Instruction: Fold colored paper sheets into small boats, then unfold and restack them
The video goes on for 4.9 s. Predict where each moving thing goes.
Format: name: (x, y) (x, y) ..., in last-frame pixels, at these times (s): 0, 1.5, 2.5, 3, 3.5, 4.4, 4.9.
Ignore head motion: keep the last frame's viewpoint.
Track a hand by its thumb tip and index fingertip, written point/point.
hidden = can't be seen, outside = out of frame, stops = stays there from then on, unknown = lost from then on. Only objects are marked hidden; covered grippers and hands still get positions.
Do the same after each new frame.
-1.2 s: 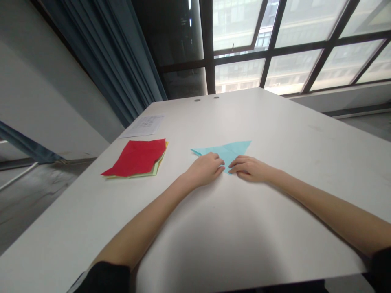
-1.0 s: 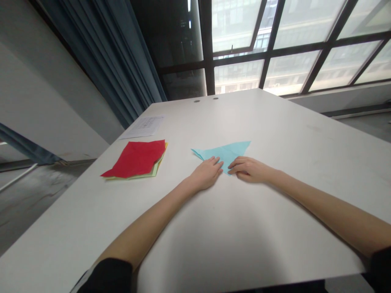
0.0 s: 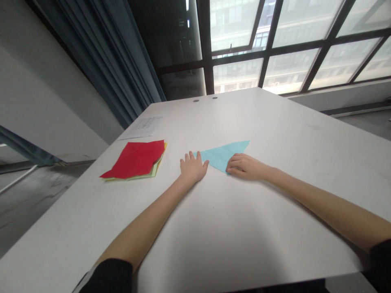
light blue paper sheet: (222, 155) (222, 159) (228, 163) (235, 162) (234, 160) (226, 160) (223, 159)
left hand: (208, 160)/(198, 152) (206, 160)/(198, 151) (213, 164)/(202, 147) (212, 164)/(203, 147) (214, 158)/(209, 142) (210, 154)/(208, 147) (212, 156)/(212, 147)
right hand: (229, 171)/(227, 173) (237, 169)/(230, 150) (231, 146)/(233, 151) (246, 138)/(249, 141) (248, 138)/(248, 140) (239, 148)/(236, 142) (236, 152)/(232, 146)

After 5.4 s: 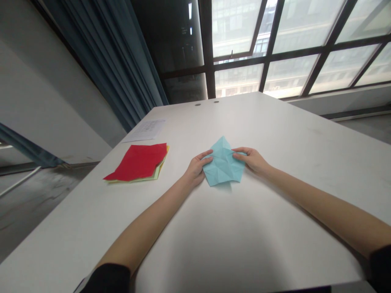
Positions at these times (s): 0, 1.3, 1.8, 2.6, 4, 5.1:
light blue paper sheet: (223, 164) (223, 170) (232, 167) (236, 172) (224, 169) (221, 159)
left hand: (214, 159)/(214, 151) (214, 154)/(215, 152) (221, 163)/(219, 161) (225, 168)/(222, 167) (220, 161)/(215, 158) (219, 168)/(221, 168)
right hand: (233, 155)/(230, 152) (235, 158)/(235, 157) (235, 155)/(237, 154) (230, 162)/(230, 157) (230, 164)/(225, 163) (237, 154)/(234, 151)

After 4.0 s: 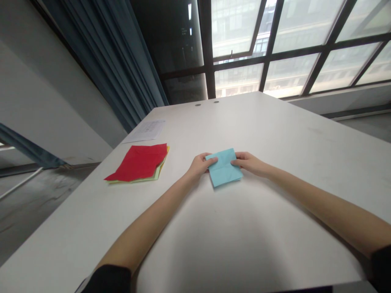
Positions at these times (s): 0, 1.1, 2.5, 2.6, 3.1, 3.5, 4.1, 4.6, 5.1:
light blue paper sheet: (224, 168) (221, 158) (223, 164) stops
left hand: (220, 160)/(215, 158) (219, 167)/(221, 167) (220, 170)/(212, 158) (217, 168)/(211, 159) (215, 167)/(212, 158) (214, 168)/(214, 162) (213, 170)/(220, 165) (223, 171)/(219, 168) (223, 171)/(214, 169)
right hand: (230, 163)/(225, 162) (237, 153)/(234, 151) (230, 164)/(230, 156) (232, 163)/(232, 154) (233, 163)/(232, 153) (238, 162)/(234, 159) (238, 162)/(232, 163) (231, 167)/(227, 166) (233, 163)/(232, 164)

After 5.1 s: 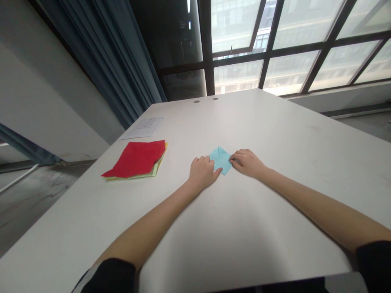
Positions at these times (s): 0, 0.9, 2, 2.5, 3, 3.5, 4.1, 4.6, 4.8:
light blue paper sheet: (221, 160) (220, 160) (221, 159) (221, 159) (220, 159) (220, 158) (221, 150) (223, 140) (222, 140)
left hand: (221, 169)/(212, 167) (213, 162)/(209, 157) (222, 169)/(221, 166) (223, 170)/(220, 161) (224, 170)/(208, 167) (215, 161)/(205, 163) (213, 155)/(210, 156) (215, 152)/(211, 153) (217, 155)/(213, 155)
right hand: (232, 161)/(231, 162) (230, 165)/(226, 164) (230, 165)/(226, 163) (229, 165)/(223, 160) (229, 164)/(230, 160) (231, 166)/(221, 166) (227, 162)/(229, 153) (229, 154)/(232, 143) (232, 150)/(233, 145)

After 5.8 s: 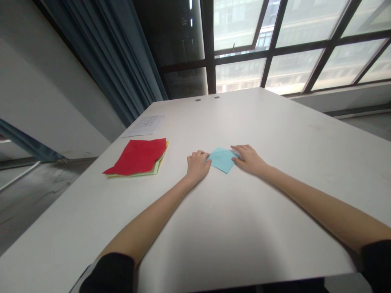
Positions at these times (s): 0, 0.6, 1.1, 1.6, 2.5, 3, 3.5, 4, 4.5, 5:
left hand: (210, 159)/(210, 156) (208, 160)/(213, 159) (211, 162)/(216, 163) (220, 166)/(222, 163) (227, 170)/(217, 162) (226, 169)/(212, 163) (226, 169)/(217, 155) (223, 159)/(221, 157) (223, 155)/(222, 153) (224, 157)/(220, 152)
right hand: (233, 158)/(230, 149) (236, 159)/(231, 156) (240, 160)/(230, 161) (232, 163)/(229, 162) (229, 164)/(227, 160) (231, 161)/(230, 158) (232, 161)/(231, 158) (231, 160)/(228, 157) (226, 166)/(223, 160) (225, 164)/(223, 157)

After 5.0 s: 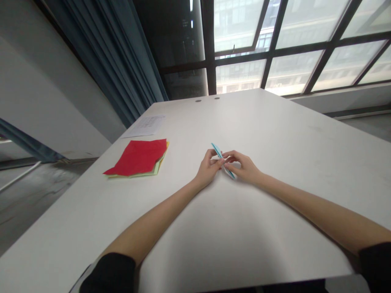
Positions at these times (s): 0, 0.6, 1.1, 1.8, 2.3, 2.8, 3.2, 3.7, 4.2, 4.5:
light blue paper sheet: (223, 160) (223, 161) (223, 160) (220, 165) (225, 164) (222, 163) (228, 161) (223, 160) (225, 166) (226, 167)
left hand: (224, 159)/(220, 154) (224, 160)/(220, 155) (224, 161)/(224, 160) (219, 161)/(218, 166) (220, 164)/(217, 168) (215, 162)/(221, 154) (223, 164)/(225, 152) (223, 161)/(214, 146) (224, 162)/(218, 150) (220, 160)/(220, 156)
right hand: (225, 165)/(223, 159) (226, 166)/(224, 159) (227, 165)/(225, 165) (226, 169)/(224, 167) (231, 160)/(226, 157) (231, 162)/(226, 158) (235, 158)/(229, 154) (235, 157)/(226, 154) (229, 157)/(228, 153) (228, 158)/(229, 156)

